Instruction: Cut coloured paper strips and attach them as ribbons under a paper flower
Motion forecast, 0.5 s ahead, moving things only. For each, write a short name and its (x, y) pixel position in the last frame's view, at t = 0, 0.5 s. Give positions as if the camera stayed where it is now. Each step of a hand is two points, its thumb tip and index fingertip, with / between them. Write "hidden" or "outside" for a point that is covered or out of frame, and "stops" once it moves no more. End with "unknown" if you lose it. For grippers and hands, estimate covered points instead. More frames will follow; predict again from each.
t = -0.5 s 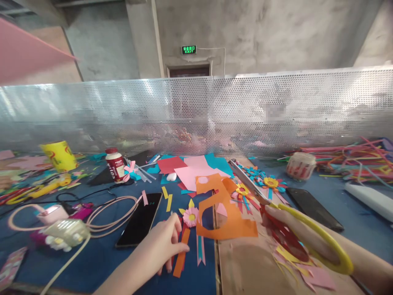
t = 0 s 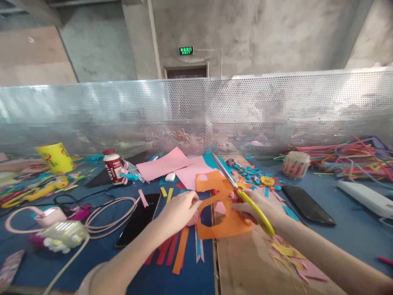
scissors with yellow and red handles: (241, 194) (236, 160)
orange paper sheet with cut-out holes: (230, 210) (232, 197)
left hand: (200, 200)/(199, 205) (219, 175)/(225, 173)
right hand: (233, 208)/(235, 205) (234, 174)/(236, 170)

